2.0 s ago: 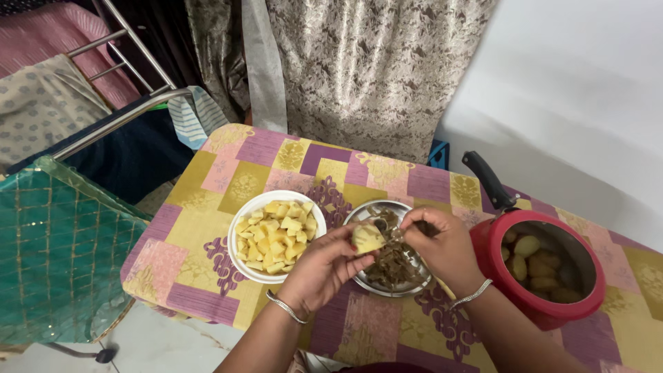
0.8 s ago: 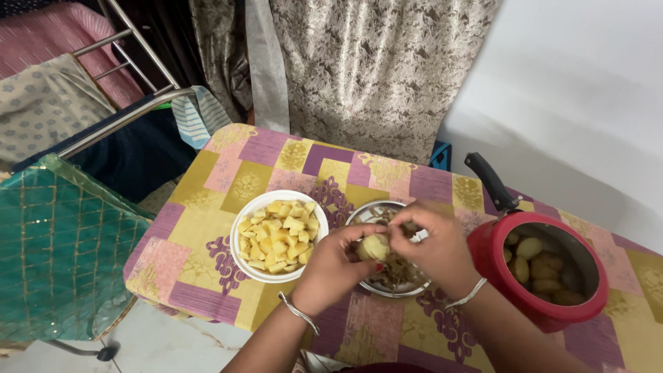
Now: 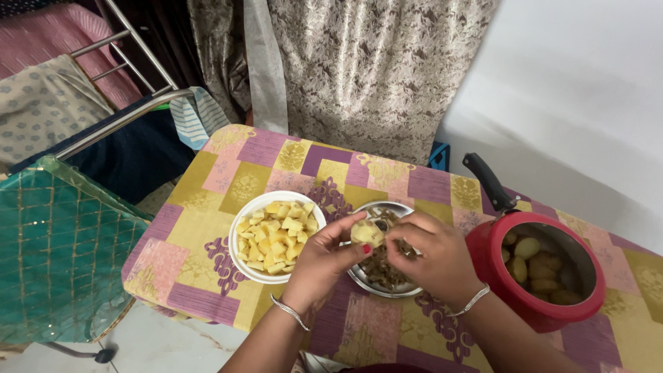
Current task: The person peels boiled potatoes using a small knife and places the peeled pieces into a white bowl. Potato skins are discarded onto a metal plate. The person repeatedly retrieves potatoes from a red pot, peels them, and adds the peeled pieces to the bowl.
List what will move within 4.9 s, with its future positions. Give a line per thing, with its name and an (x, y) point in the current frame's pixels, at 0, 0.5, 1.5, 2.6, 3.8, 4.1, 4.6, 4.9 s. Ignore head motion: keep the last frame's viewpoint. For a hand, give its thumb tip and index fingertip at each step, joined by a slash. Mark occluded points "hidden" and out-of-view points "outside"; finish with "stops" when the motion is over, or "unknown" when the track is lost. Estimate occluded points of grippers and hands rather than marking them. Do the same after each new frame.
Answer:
pale boiled potato: (367, 233) (365, 240) (366, 232) (351, 230) (361, 215) (365, 215) (375, 215) (379, 224)
small knife with pale yellow handle: hidden hidden hidden hidden (415, 247) (426, 241) (400, 218) (388, 226)
left hand: (366, 251)/(366, 215) (369, 260)/(371, 223) (367, 253)/(363, 215) (349, 249)/(352, 227) (357, 229)/(361, 202) (360, 223)/(366, 201) (371, 231)/(373, 203) (375, 242)/(372, 217)
right hand: (389, 244)/(392, 239) (385, 253)/(382, 236) (384, 244)/(386, 232) (390, 251)/(386, 246) (423, 260)/(419, 243) (430, 247)/(425, 237) (406, 230)/(394, 226) (388, 244)/(376, 229)

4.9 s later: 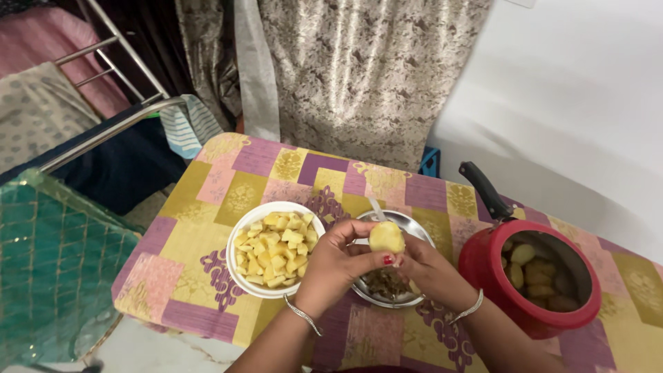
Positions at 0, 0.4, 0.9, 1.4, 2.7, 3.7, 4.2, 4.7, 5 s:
pale boiled potato: (386, 238) (371, 248) (314, 259) (273, 248) (246, 242) (257, 248) (251, 262) stops
small knife with pale yellow handle: (394, 238) (382, 256) (346, 270) (304, 238) (294, 231) (296, 244) (295, 246) (287, 239) (287, 246)
left hand: (384, 257)/(378, 231) (370, 267)/(362, 224) (305, 265)/(310, 244) (260, 252)/(270, 242) (239, 244)/(242, 238) (249, 250)/(257, 239) (255, 249)/(261, 239) stops
right hand: (395, 257)/(380, 241) (382, 266)/(382, 278) (338, 272)/(339, 287) (292, 258)/(302, 259) (293, 232)/(308, 231) (277, 257)/(292, 264) (281, 252)/(309, 266) (276, 252)/(296, 257) (273, 248)/(296, 263)

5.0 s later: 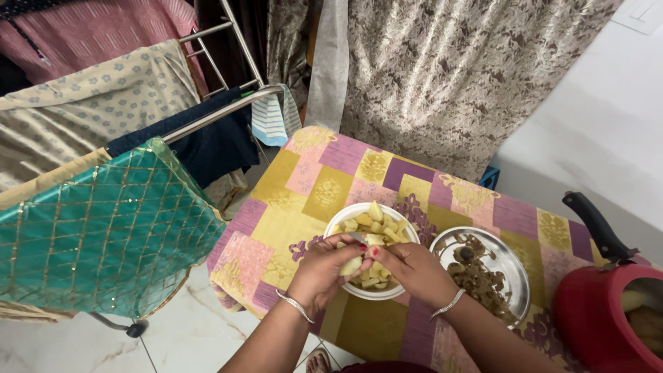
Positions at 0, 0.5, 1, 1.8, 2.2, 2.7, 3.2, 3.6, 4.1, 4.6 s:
pale boiled potato: (351, 264) (350, 244) (365, 229) (374, 238) (372, 234) (347, 228) (377, 241) (373, 245) (382, 235) hidden
small knife with pale yellow handle: (385, 252) (394, 236) (406, 225) (388, 232) (384, 245) (401, 227) (385, 240) (385, 241) (388, 243) (414, 235)
left hand: (358, 248)/(361, 242) (367, 247)/(348, 243) (363, 231)/(360, 217) (362, 244)/(364, 228) (362, 244)/(365, 231) (340, 236)/(340, 227) (360, 247)/(364, 241) (360, 249)/(363, 242) (360, 241)/(360, 236) (357, 223)/(358, 220)
right hand: (375, 251)/(389, 270) (396, 235)/(411, 243) (388, 247)/(400, 245) (379, 256)/(380, 250) (376, 250)/(387, 262) (399, 235)/(406, 246) (379, 249)/(385, 260) (378, 256)/(386, 261) (386, 255)/(402, 267) (404, 247)/(424, 244)

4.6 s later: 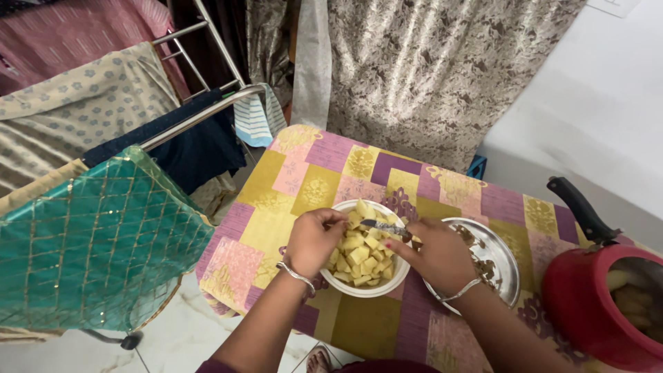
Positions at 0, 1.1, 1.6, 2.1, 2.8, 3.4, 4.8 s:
small knife with pale yellow handle: (402, 232) (499, 270) (493, 269) stops
small golden potato half: hidden hidden hidden hidden (639, 300) (530, 270) (469, 261)
left hand: (345, 223)/(345, 220) (487, 251)/(488, 247) (603, 282)/(600, 274) (602, 295)/(612, 280) (610, 296)/(611, 285) (528, 287)/(517, 253) (459, 249)/(468, 241)
right hand: (392, 244)/(412, 240) (514, 287)/(508, 269) (640, 317)/(623, 311) (622, 315)/(602, 293) (641, 305)/(649, 297) (561, 285)/(553, 275) (510, 267)/(511, 262)

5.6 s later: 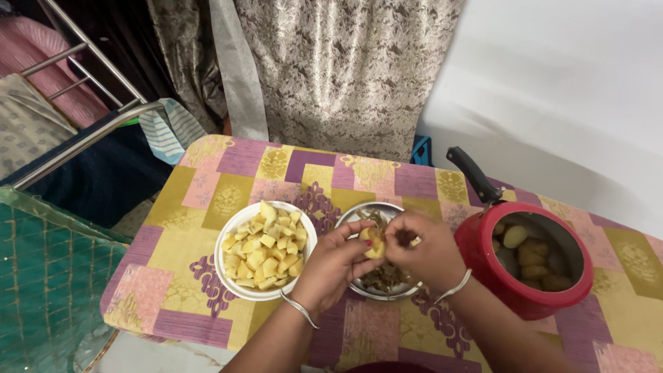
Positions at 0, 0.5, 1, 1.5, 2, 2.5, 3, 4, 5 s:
small golden potato half: (373, 243) (369, 242) (367, 244) (366, 247) (361, 241) (366, 246) (362, 247) (359, 258) (347, 241)
left hand: (368, 241)/(375, 226) (362, 244)/(369, 225) (365, 246)/(370, 228) (371, 258)/(373, 235) (356, 244)/(358, 224) (364, 251)/(368, 229) (365, 264)/(367, 239) (359, 274)/(363, 252) (342, 248)/(341, 224)
right hand: (388, 241)/(391, 238) (398, 237)/(397, 232) (383, 254)/(380, 237) (384, 247)/(386, 241) (394, 236)/(388, 231) (383, 245)/(384, 234) (388, 249)/(382, 239) (381, 263)/(378, 249) (386, 259)/(381, 235)

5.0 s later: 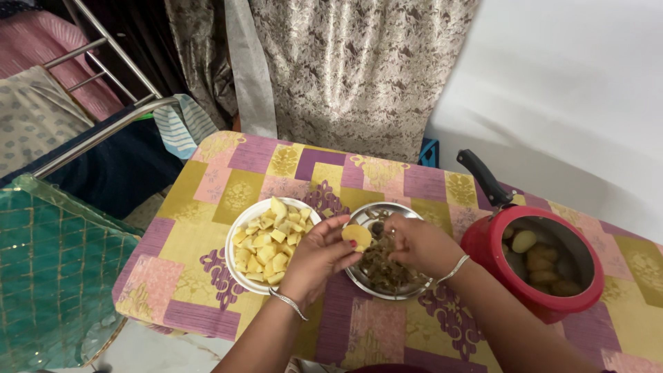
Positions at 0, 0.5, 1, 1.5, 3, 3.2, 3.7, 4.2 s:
small knife with pale yellow handle: hidden hidden (414, 236) hidden (415, 238) (424, 239) (395, 232) (388, 245)
small golden potato half: (356, 237) (358, 236) (361, 235) (361, 235) (361, 235) (363, 235) (385, 243) (368, 235)
left hand: (352, 244)/(350, 221) (353, 244)/(354, 222) (356, 242)/(358, 222) (356, 242)/(359, 221) (356, 242)/(358, 221) (358, 242)/(360, 221) (375, 246)/(379, 233) (359, 243)/(366, 212)
right hand: (394, 257)/(389, 233) (400, 251)/(391, 240) (400, 250)/(398, 241) (387, 258)/(395, 245) (426, 248)/(421, 237) (425, 246)/(426, 239) (394, 264)/(386, 248) (379, 252)/(373, 257)

